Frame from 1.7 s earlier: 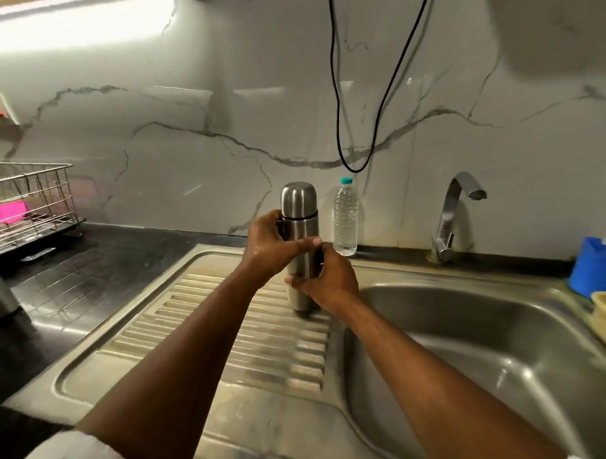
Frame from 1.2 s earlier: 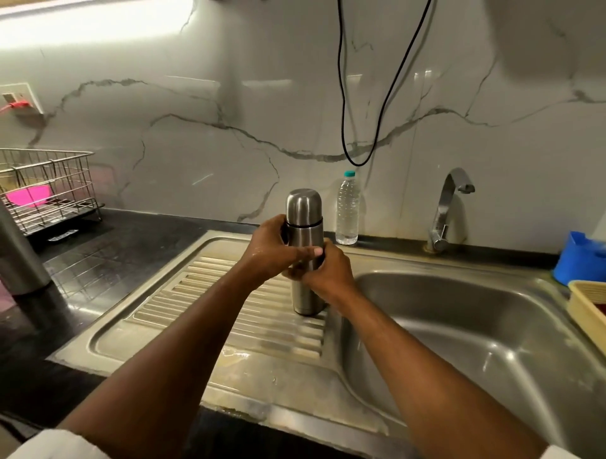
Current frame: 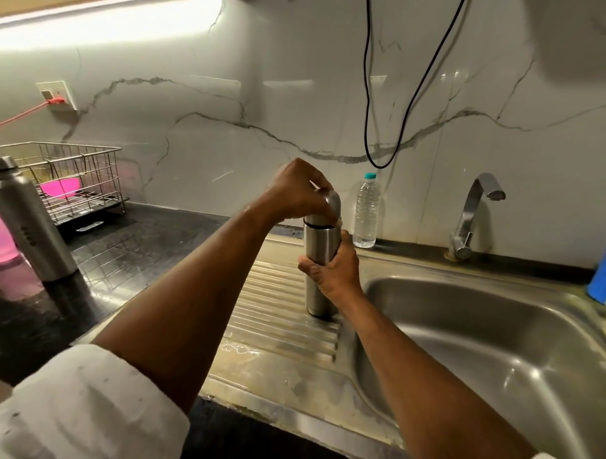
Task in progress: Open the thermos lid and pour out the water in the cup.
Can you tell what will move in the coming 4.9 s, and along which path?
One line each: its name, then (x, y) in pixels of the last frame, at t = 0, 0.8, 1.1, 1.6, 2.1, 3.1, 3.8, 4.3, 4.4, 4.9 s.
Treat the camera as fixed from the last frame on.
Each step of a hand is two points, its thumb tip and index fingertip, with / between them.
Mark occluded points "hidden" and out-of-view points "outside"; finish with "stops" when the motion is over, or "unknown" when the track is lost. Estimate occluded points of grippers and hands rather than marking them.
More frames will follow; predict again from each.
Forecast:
steel thermos cup lid: (326, 207) (326, 207) (322, 159) (272, 293) (269, 320) (265, 324) stops
left hand: (339, 217)/(328, 192) (333, 219)/(333, 193) (351, 160)/(319, 144) (292, 309)/(272, 290) (287, 335)/(268, 308) (330, 214)/(330, 191) (339, 210)/(327, 179) (321, 218)/(337, 188) (331, 211)/(334, 190) (349, 205)/(329, 186)

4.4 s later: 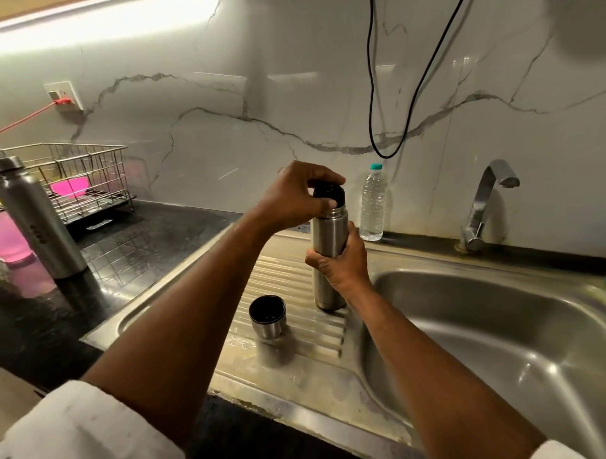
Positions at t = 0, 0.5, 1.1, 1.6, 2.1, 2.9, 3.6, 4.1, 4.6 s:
steel thermos body: (329, 256) (329, 258) (330, 255) (329, 251) (329, 249) (330, 249) (349, 254) (481, 299) (514, 343)
black thermos stopper: (329, 194) (330, 192) (333, 181) (301, 191) (299, 306) (296, 321) (290, 322) stops
left hand: (334, 203)/(337, 181) (353, 196)/(332, 177) (351, 187)/(337, 174) (321, 203)/(302, 181) (314, 322)/(299, 303) (312, 332)/(291, 311) (314, 336)/(280, 311) (389, 304)/(374, 268) (375, 304)/(374, 287)
right hand: (304, 254)/(329, 225) (303, 256)/(328, 228) (303, 255)/(329, 227) (305, 257)/(328, 229) (305, 256)/(329, 228) (305, 255)/(328, 228) (323, 258)/(349, 232) (454, 311)/(463, 269) (499, 370)/(480, 328)

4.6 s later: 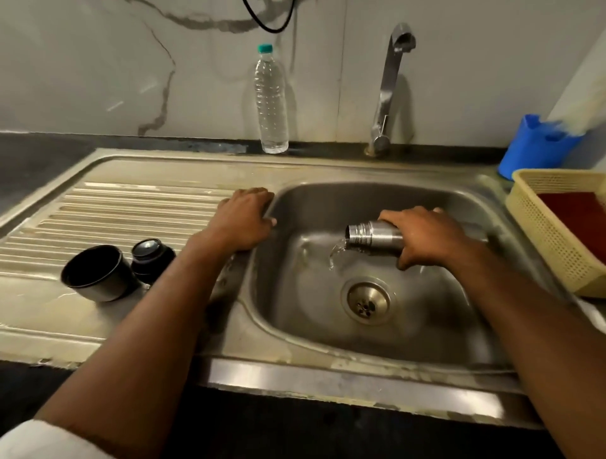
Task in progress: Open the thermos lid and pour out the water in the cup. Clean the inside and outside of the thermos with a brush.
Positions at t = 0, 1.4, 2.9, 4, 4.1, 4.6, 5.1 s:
steel thermos body: (409, 239) (400, 220) (324, 240) (329, 238) stops
blue and white bottle brush: (587, 112) (587, 112) (587, 112) outside outside outside outside
left hand: (275, 223)/(274, 204) (276, 215)/(273, 195) (331, 231)/(327, 195) (328, 237)/(329, 194) (327, 238)/(329, 194) (330, 238)/(336, 188) (331, 237)/(336, 196)
right hand: (395, 267)/(381, 230) (372, 233)/(366, 210) (365, 217)/(373, 193) outside outside outside outside

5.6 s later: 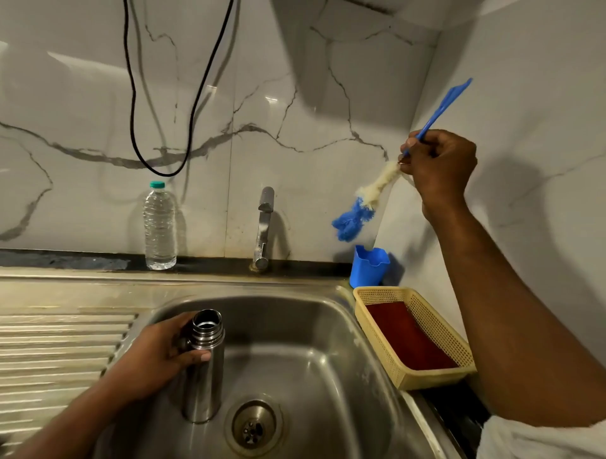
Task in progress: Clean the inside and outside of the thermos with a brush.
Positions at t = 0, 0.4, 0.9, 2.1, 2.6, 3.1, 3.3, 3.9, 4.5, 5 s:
blue and white bottle brush: (400, 163) (324, 232) (276, 244) (211, 286) (217, 292) (201, 307) (201, 315) (207, 309) (221, 299) (201, 315)
right hand: (412, 142)/(409, 140) (345, 207)/(339, 209) (300, 219)/(295, 216) (211, 229)/(228, 214) (229, 236)/(242, 240) (209, 263)/(212, 260) (205, 288)/(205, 287) (210, 270)/(211, 270) (220, 252)/(226, 248) (197, 279)/(203, 277)

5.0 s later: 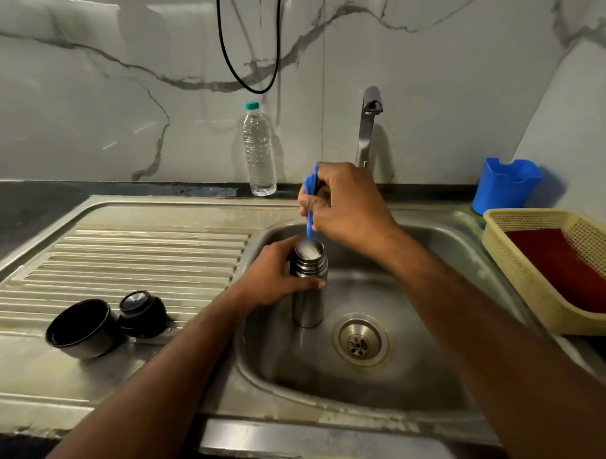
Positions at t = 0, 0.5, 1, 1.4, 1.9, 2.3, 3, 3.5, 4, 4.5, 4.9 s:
blue and white bottle brush: (310, 229) (302, 216) (309, 224) (303, 221) (312, 224) (308, 233) (313, 219) (312, 231) (308, 235) (320, 270) (327, 267)
left hand: (320, 283)/(316, 250) (317, 281)/(312, 244) (317, 281)/(311, 244) (317, 281)/(311, 242) (317, 283)/(313, 243) (316, 282)/(312, 243) (316, 282)/(312, 240) (317, 283)/(315, 242) (316, 283)/(315, 244) (318, 298)/(325, 262) (327, 298)/(331, 253)
right hand: (300, 195)/(306, 193) (289, 170)/(300, 155) (303, 186)/(311, 175) (292, 184)/(302, 170) (309, 186)/(318, 179) (305, 202)/(310, 194) (311, 173)/(319, 166) (312, 192)/(317, 188) (302, 198)/(309, 191) (305, 235)/(304, 224) (350, 254)/(359, 259)

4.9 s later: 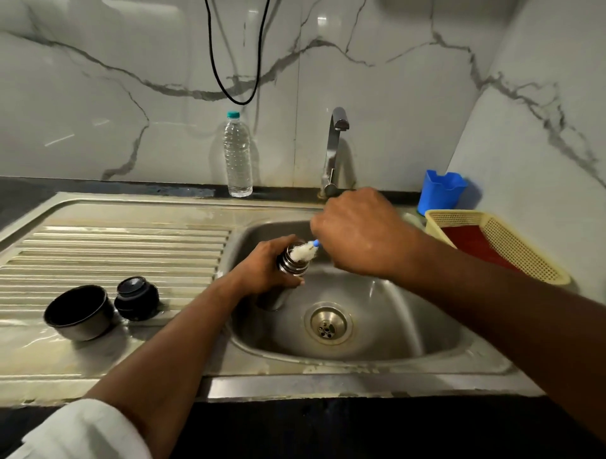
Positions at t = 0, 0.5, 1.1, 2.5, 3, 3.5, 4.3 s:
steel thermos body: (284, 274) (283, 273) (289, 274) (288, 273) (294, 276) (298, 278) (300, 276)
blue and white bottle brush: (309, 248) (314, 255) (328, 262) (351, 269) (339, 271) (325, 278) (317, 268)
left hand: (304, 282)/(306, 245) (303, 288)/(310, 255) (304, 292)/(313, 259) (296, 291)/(309, 261) (308, 296)/(315, 268) (308, 300)/(319, 271) (311, 298)/(321, 272)
right hand: (327, 238)/(334, 241) (338, 249)/(346, 255) (356, 262)/(359, 262) (372, 266)/(375, 274) (356, 268)/(366, 270) (341, 280)/(342, 279) (330, 261)/(340, 264)

